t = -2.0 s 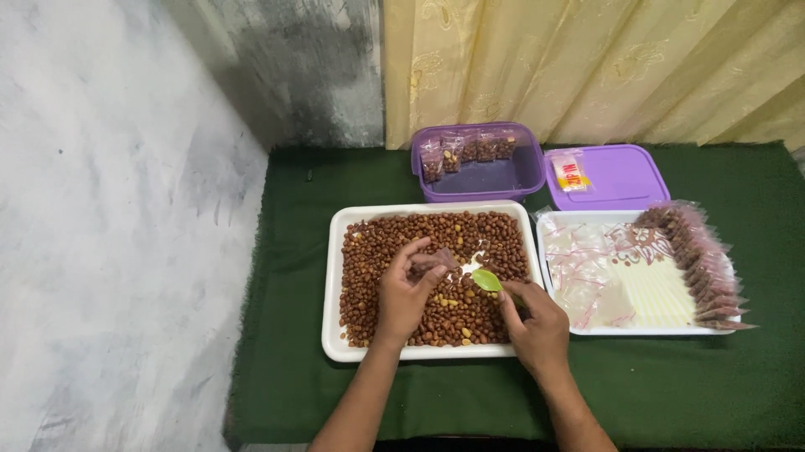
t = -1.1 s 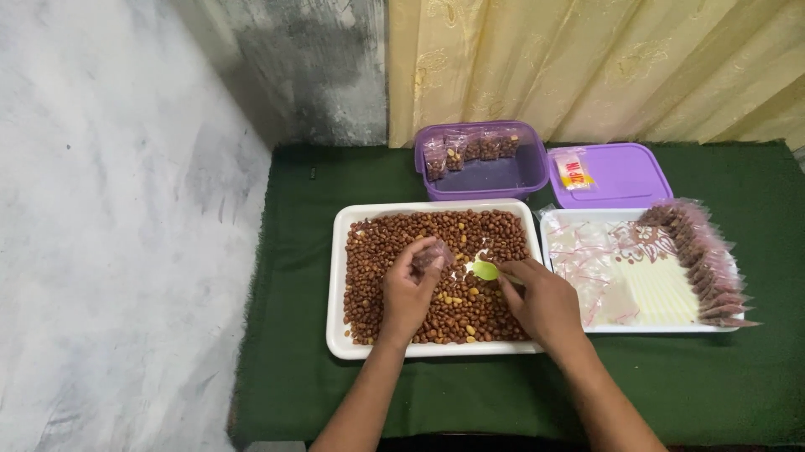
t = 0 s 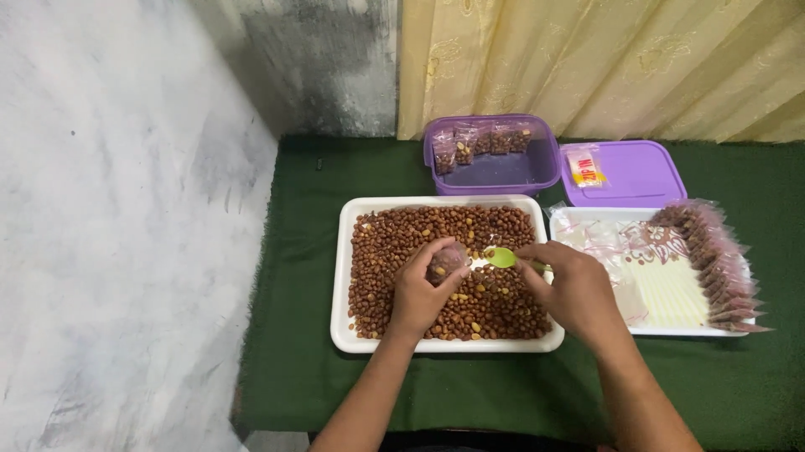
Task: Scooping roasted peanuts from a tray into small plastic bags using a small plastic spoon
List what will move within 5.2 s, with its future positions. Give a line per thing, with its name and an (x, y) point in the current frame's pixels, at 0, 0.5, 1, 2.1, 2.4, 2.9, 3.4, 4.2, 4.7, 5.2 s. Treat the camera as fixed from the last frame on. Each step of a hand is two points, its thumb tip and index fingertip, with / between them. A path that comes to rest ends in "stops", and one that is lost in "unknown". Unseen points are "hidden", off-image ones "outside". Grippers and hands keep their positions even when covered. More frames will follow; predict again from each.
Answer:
small green plastic spoon: (512, 260) (500, 258) (520, 284) (504, 248) (500, 257) (509, 257) (492, 258) (515, 259) (503, 270) (514, 260)
left hand: (471, 271)/(454, 239) (474, 276)/(460, 243) (473, 275)/(452, 238) (464, 270)/(446, 234) (469, 276)/(450, 240) (472, 274)/(458, 245) (472, 276)/(457, 246) (457, 263)/(452, 249) (471, 273)/(451, 239) (475, 278)/(462, 247)
right hand: (526, 270)/(517, 254) (511, 267)/(504, 256) (532, 298)/(525, 283) (516, 254)/(511, 250) (509, 264)/(503, 255) (521, 268)/(513, 252) (501, 270)/(495, 257) (527, 270)/(521, 260) (513, 279)/(506, 269) (528, 273)/(519, 257)

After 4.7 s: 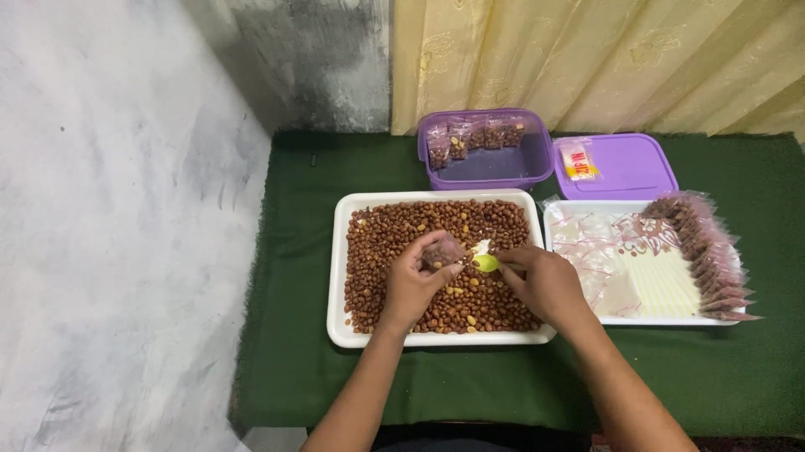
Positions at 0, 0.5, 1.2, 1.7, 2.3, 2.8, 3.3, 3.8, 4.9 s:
small green plastic spoon: (497, 264) (507, 253) (507, 249) (511, 263) (501, 268) (505, 253) (489, 251) (500, 255) (513, 257)
left hand: (465, 267)/(445, 233) (469, 271)/(455, 241) (457, 258)/(449, 238) (446, 252)/(438, 236) (461, 265)/(446, 236) (469, 271)/(457, 242) (468, 271)/(457, 242) (461, 265)/(459, 241) (464, 269)/(462, 255)
right hand: (506, 272)/(499, 262) (521, 265)/(512, 250) (518, 263)/(513, 251) (522, 270)/(515, 261) (513, 276)/(505, 265) (515, 265)/(508, 251) (500, 262)/(492, 247) (505, 266)/(506, 260) (502, 264)/(507, 254)

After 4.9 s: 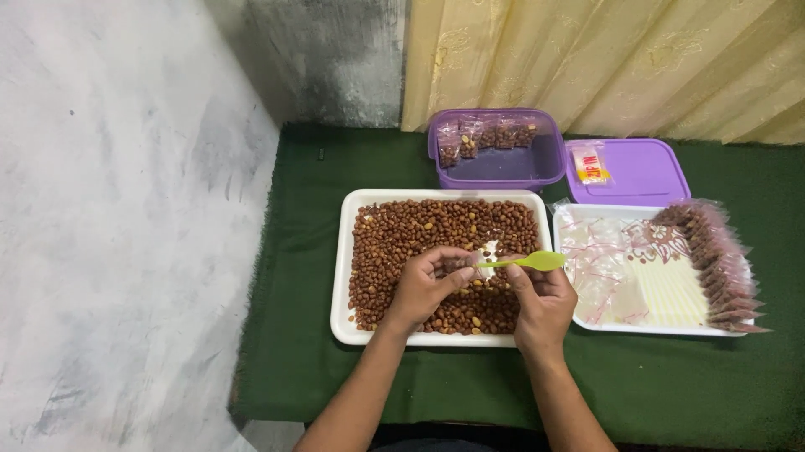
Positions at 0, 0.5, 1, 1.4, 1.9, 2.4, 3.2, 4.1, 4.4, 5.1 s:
right hand: (512, 267)/(517, 258) (501, 273)/(504, 264) (507, 273)/(513, 265) (504, 274)/(510, 267) (522, 268)/(526, 262) (535, 275)/(529, 267) (528, 273)/(521, 262) (522, 274)/(518, 268) (536, 264)/(533, 252) (526, 281)/(521, 269)

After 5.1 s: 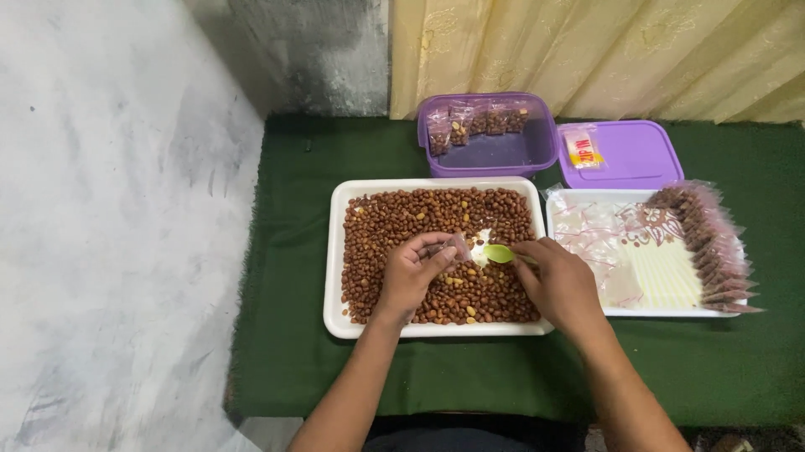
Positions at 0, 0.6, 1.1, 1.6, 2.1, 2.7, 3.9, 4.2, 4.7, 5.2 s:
small green plastic spoon: (509, 255) (507, 232) (509, 234) (508, 242) (493, 245) (503, 242) (518, 251) (513, 253) (512, 254) (523, 256)
small clear zip bag of peanuts: (449, 250) (449, 249) (451, 249) (453, 250) (451, 253) (456, 254) stops
left hand: (455, 250)/(453, 237) (452, 248)/(449, 236) (454, 249)/(451, 235) (457, 250)/(455, 237) (461, 252)/(458, 239) (461, 254)/(461, 242) (463, 257)/(465, 246) stops
right hand: (519, 266)/(514, 254) (516, 241)/(513, 235) (519, 245)/(513, 234) (528, 251)/(513, 233) (501, 254)/(497, 244) (506, 251)/(504, 243) (507, 250)/(515, 249) (504, 252)/(511, 251) (500, 255)/(508, 254) (511, 256)/(517, 255)

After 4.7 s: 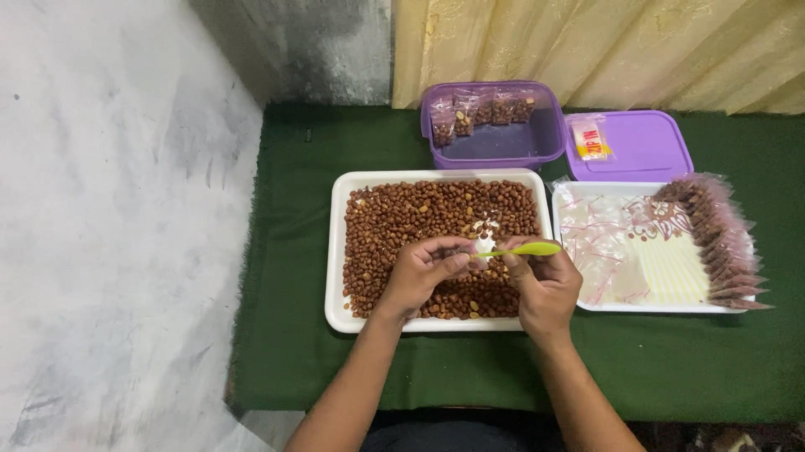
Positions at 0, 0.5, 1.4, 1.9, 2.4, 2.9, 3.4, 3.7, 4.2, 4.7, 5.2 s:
small green plastic spoon: (516, 250) (527, 252) (518, 253) (518, 255) (521, 254) (527, 251) (540, 259) (527, 249) (495, 237) (492, 233) (507, 237)
small clear zip bag of peanuts: (462, 257) (460, 253) (459, 254) (459, 252) (460, 256) (461, 254) (457, 251) (450, 243) stops
left hand: (468, 255)/(471, 242) (469, 253)/(470, 240) (473, 258)/(468, 244) (469, 255)/(465, 242) (471, 261)/(466, 242) (458, 252)/(463, 227) (459, 251)/(452, 219) (453, 247)/(449, 229) stops
right hand: (504, 251)/(512, 250) (515, 251)/(521, 251) (509, 252)/(514, 251) (507, 256)/(515, 254) (512, 254)/(519, 250) (519, 251)/(526, 247) (532, 257)/(539, 252) (536, 262)/(529, 252) (503, 241)/(509, 241) (501, 234)/(499, 230) (519, 239)/(510, 232)

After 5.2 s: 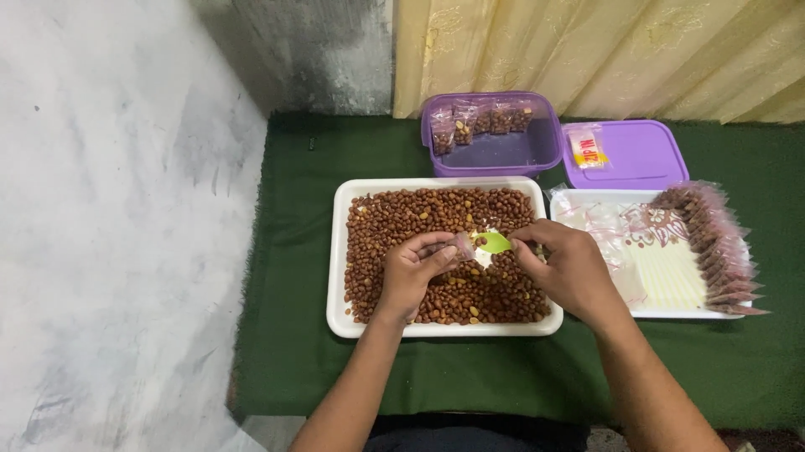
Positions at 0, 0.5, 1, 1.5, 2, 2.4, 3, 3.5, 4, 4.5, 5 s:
small green plastic spoon: (506, 244) (486, 245) (495, 238) (528, 232) (519, 236) (533, 239) (524, 242) (522, 244) (522, 243) (515, 246) (488, 268)
right hand: (518, 245)/(509, 238) (498, 251)/(496, 245) (505, 250)/(497, 239) (529, 237)/(538, 232) (515, 240)/(527, 232) (528, 243)/(542, 235) (517, 248)/(531, 238) (516, 250)/(530, 240) (518, 249)/(529, 239) (509, 252)/(522, 243) (492, 286)/(493, 277)

